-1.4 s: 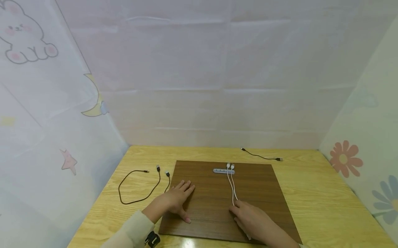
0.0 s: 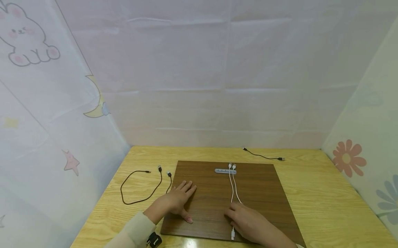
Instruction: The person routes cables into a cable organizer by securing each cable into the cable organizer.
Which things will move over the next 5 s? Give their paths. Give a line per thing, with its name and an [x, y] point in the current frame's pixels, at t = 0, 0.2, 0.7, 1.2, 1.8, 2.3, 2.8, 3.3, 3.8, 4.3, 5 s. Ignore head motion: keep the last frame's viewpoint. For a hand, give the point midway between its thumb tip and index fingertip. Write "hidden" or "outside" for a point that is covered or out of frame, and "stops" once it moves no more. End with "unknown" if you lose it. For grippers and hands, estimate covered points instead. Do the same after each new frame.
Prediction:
right hand: [232, 223] [232, 223] [236, 218] [251, 200] [260, 191] [268, 182] [274, 177] [278, 172] [283, 167] [284, 164] [285, 160]

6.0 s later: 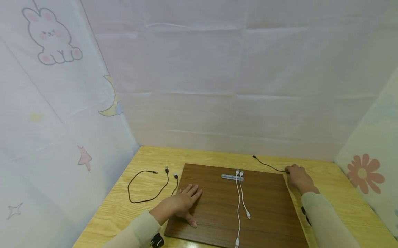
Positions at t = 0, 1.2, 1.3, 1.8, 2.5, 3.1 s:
short black USB cable: [270, 166] [277, 158] [277, 157] [273, 160] [253, 170] [246, 175]
right hand: [294, 174] [290, 152] [290, 151] [281, 153] [265, 158] [257, 165]

